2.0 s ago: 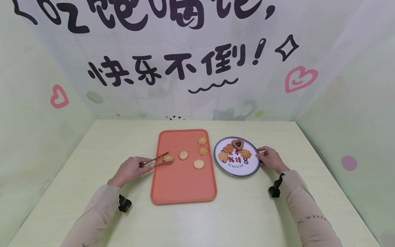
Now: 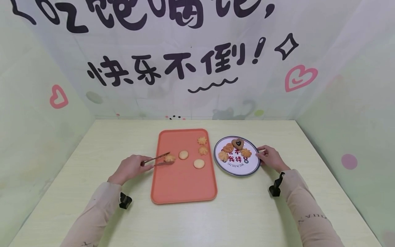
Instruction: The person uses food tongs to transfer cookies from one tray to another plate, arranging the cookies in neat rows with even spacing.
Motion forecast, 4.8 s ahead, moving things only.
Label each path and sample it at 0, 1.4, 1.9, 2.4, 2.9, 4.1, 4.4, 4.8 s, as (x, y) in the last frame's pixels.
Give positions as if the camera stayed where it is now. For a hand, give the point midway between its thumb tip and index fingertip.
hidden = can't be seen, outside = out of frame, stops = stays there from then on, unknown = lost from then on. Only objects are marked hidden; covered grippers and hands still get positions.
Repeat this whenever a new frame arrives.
metal food tongs: (156, 161) (156, 162) (156, 161) (158, 158) (171, 155) (213, 155) (221, 156) (225, 156)
golden leaf-shaped cookie: (170, 158) (170, 159) (170, 157) (173, 155) (187, 151) (229, 153) (235, 154) (238, 155)
left hand: (153, 165) (153, 164) (153, 164) (155, 162) (169, 159) (213, 158) (219, 158) (222, 159)

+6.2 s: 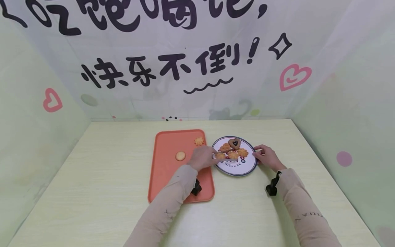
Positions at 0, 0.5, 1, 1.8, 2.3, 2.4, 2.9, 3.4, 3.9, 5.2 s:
metal food tongs: (222, 156) (213, 149) (195, 141) (185, 150) (186, 153) stops
left hand: (219, 158) (213, 151) (196, 143) (183, 153) (185, 156) (185, 156) (186, 156) stops

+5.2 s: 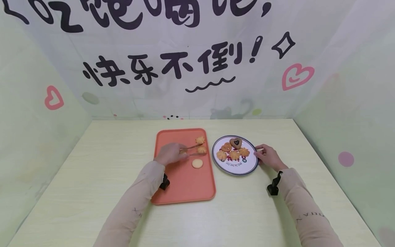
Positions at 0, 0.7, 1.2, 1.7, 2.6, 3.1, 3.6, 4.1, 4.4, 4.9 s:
metal food tongs: (189, 151) (188, 152) (188, 152) (188, 152) (186, 149) (192, 148) (207, 152) (219, 162) stops
golden leaf-shaped cookie: (202, 150) (201, 151) (200, 151) (200, 150) (199, 146) (207, 145) (221, 150) (232, 160) (231, 162) (229, 163)
left hand: (189, 153) (188, 154) (187, 154) (187, 154) (186, 152) (192, 150) (206, 156) (217, 164) stops

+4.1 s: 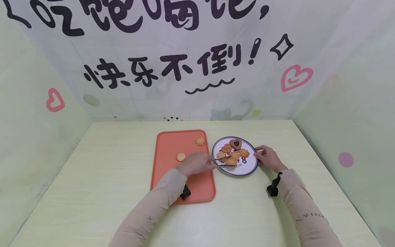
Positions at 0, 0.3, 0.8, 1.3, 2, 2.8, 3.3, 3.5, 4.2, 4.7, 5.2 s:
metal food tongs: (218, 163) (218, 164) (216, 164) (215, 163) (214, 162) (213, 161) (213, 161) (213, 161) (205, 154) (190, 143) (187, 145)
left hand: (216, 165) (216, 167) (216, 166) (215, 165) (214, 164) (213, 163) (212, 162) (212, 162) (206, 155) (190, 145) (188, 146)

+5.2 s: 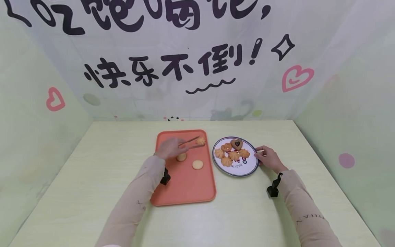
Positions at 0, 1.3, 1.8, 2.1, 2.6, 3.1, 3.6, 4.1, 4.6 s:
metal food tongs: (188, 145) (189, 144) (188, 143) (186, 143) (201, 148) (220, 155) (233, 161) (235, 162) (236, 162)
golden leaf-shaped cookie: (201, 141) (200, 141) (200, 141) (200, 139) (216, 144) (235, 153) (246, 160) (248, 161) (249, 161)
left hand: (188, 146) (188, 146) (187, 146) (186, 146) (200, 150) (218, 157) (231, 163) (233, 166) (232, 169)

